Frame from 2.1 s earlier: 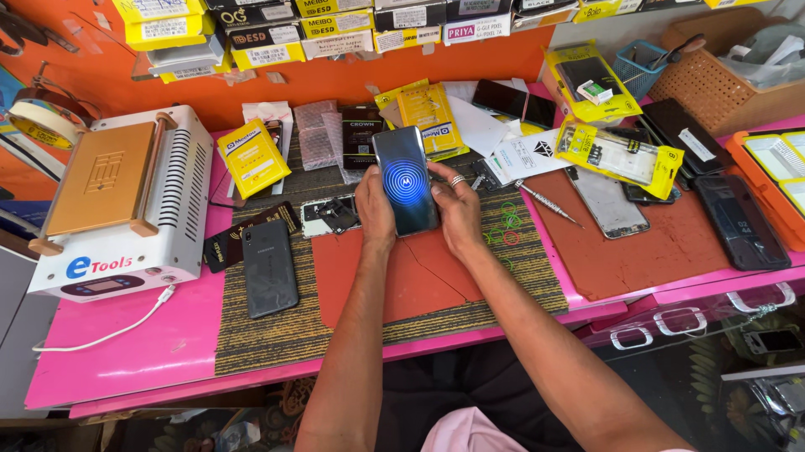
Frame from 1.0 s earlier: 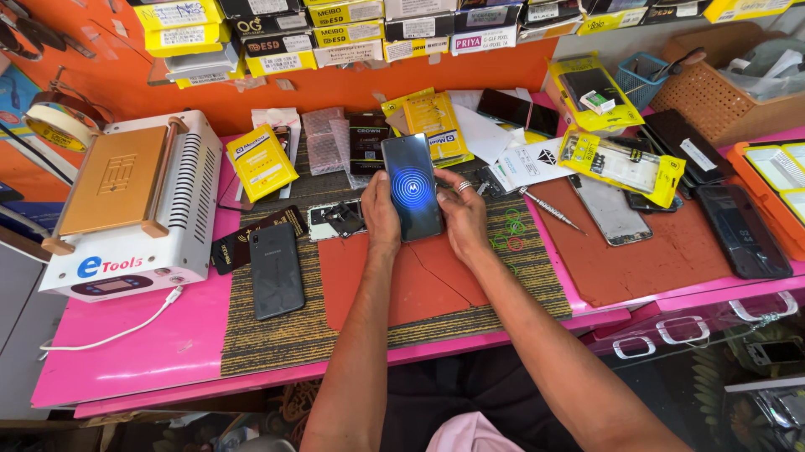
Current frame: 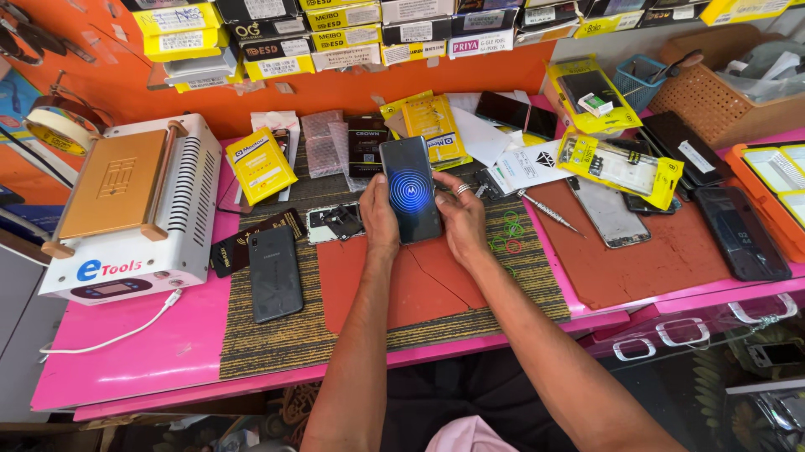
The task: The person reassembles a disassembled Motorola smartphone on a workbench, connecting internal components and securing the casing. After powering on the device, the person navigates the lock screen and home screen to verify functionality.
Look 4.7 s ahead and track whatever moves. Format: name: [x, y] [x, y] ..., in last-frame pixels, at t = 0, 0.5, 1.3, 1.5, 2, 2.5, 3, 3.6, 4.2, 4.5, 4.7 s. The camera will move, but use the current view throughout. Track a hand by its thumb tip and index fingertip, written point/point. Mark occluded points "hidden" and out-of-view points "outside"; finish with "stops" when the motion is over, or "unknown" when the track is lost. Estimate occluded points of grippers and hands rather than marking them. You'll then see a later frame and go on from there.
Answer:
left hand: [379, 176]/[396, 187] [378, 177]/[395, 186] [372, 179]/[391, 178] [370, 180]/[385, 175] [373, 177]/[393, 181] [378, 177]/[393, 189] stops

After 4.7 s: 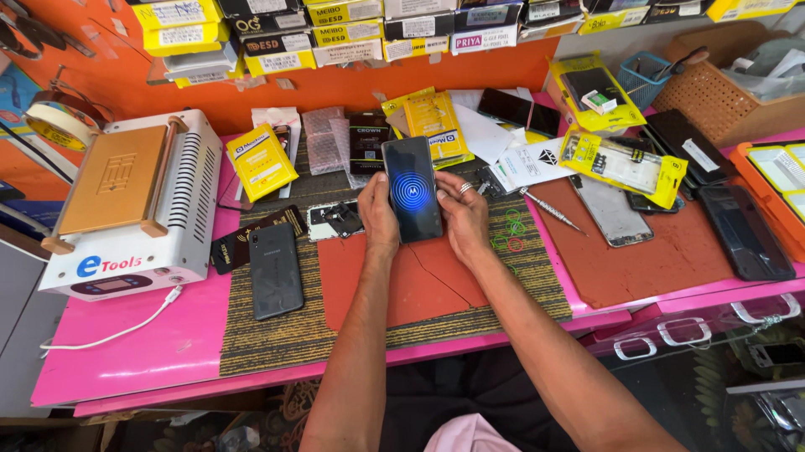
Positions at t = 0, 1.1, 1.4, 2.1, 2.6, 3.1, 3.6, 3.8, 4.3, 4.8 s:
right hand: [439, 194]/[435, 174] [439, 194]/[435, 174] [438, 195]/[434, 175] [439, 196]/[435, 174] [436, 186]/[435, 174] [429, 218]/[433, 177] [437, 190]/[434, 176] [437, 201]/[434, 175] [433, 216]/[434, 175] [442, 188]/[437, 180]

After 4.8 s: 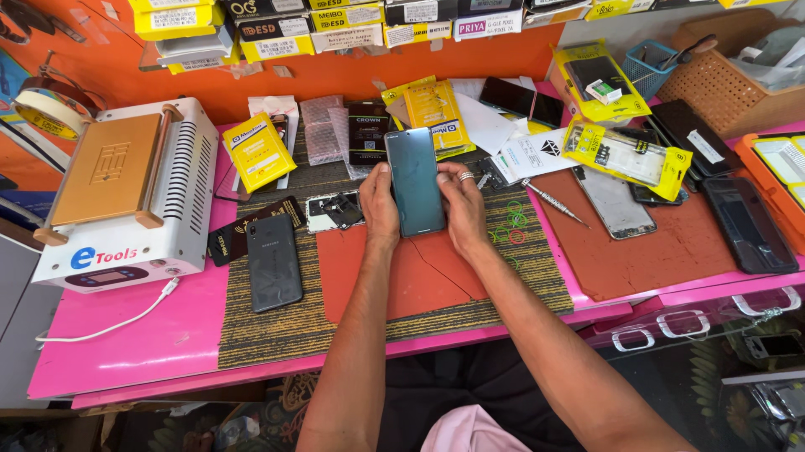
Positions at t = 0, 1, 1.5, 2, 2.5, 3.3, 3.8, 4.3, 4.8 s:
black Motorola smartphone: [415, 181] [415, 181] [416, 180] [411, 176] [415, 173] [396, 185] [402, 184] [397, 184] [395, 186]
left hand: [383, 165]/[396, 183] [382, 164]/[397, 179] [384, 165]/[400, 178] [381, 164]/[395, 178] [377, 162]/[402, 161] [356, 161]/[409, 158] [362, 156]/[420, 164] [356, 159]/[412, 157] [356, 161]/[406, 154]
right hand: [442, 177]/[437, 169] [440, 180]/[438, 169] [443, 172]/[437, 168] [396, 214]/[436, 154] [399, 222]/[444, 153] [406, 224]/[399, 204] [440, 179]/[439, 156] [439, 195]/[433, 162] [446, 192]/[436, 163]

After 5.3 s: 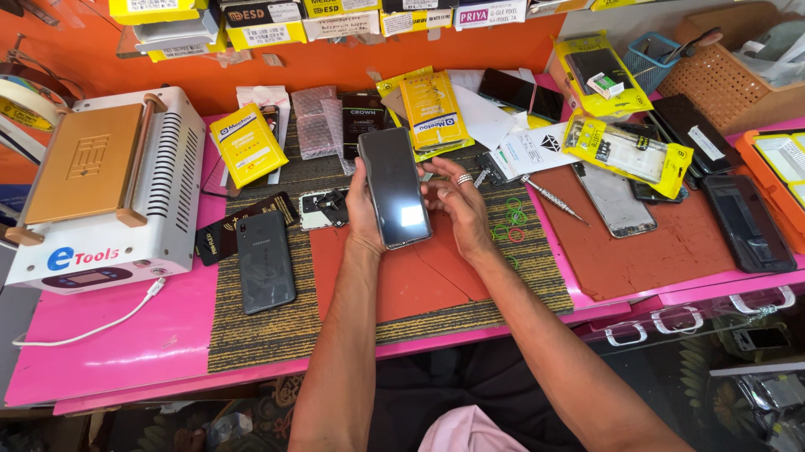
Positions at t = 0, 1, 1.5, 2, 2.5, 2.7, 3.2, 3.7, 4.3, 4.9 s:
left hand: [353, 157]/[408, 154] [349, 160]/[409, 155] [349, 159]/[410, 162] [356, 159]/[418, 163] [368, 157]/[414, 156] [366, 157]/[418, 158] [368, 157]/[424, 164] stops
right hand: [445, 191]/[434, 160] [447, 192]/[441, 164] [448, 191]/[440, 164] [444, 196]/[433, 168] [434, 189]/[433, 152] [431, 197]/[438, 153] [407, 214]/[432, 146] [448, 128]/[465, 107] [454, 184]/[451, 171] [448, 185]/[444, 172]

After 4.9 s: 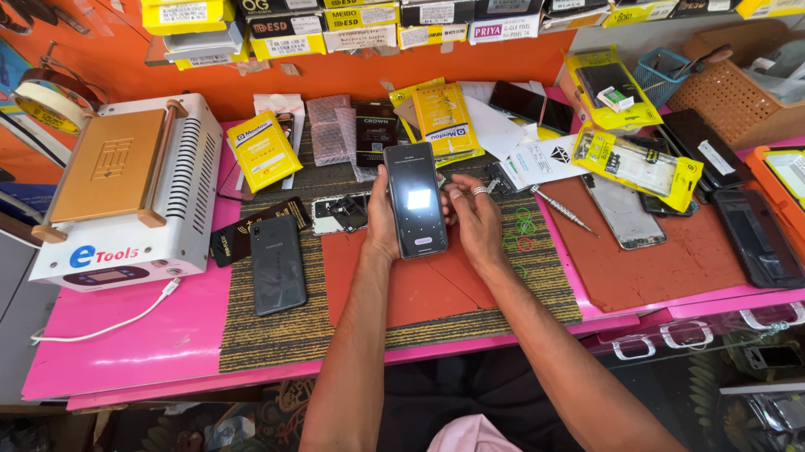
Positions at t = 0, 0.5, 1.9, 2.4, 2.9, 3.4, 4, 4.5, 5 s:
left hand: [376, 165]/[437, 176] [374, 164]/[439, 175] [371, 167]/[423, 167] stops
right hand: [457, 192]/[453, 180] [457, 191]/[452, 180] [423, 233]/[411, 219] [437, 220]/[425, 206] [442, 221]/[432, 212] [442, 218]/[429, 208] [442, 216]/[431, 200] [439, 218]/[425, 206] [433, 227]/[418, 217]

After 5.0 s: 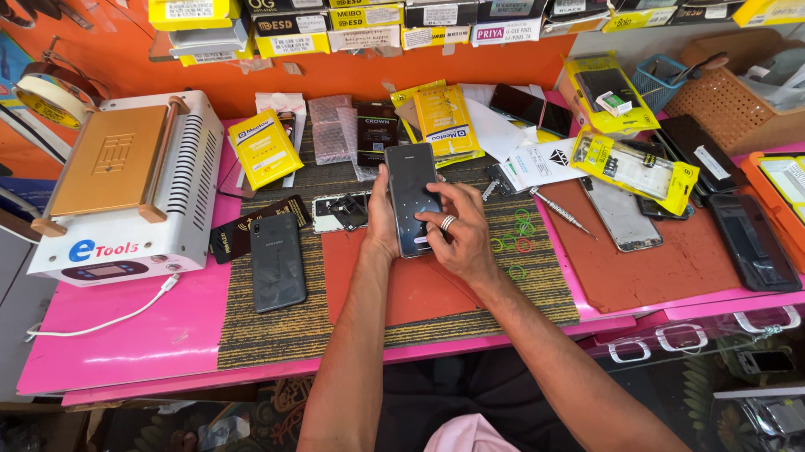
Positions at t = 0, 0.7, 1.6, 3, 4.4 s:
right hand: [436, 225]/[421, 215] [434, 219]/[420, 202] [468, 196]/[465, 171] [441, 190]/[429, 177] [433, 217]/[421, 207]

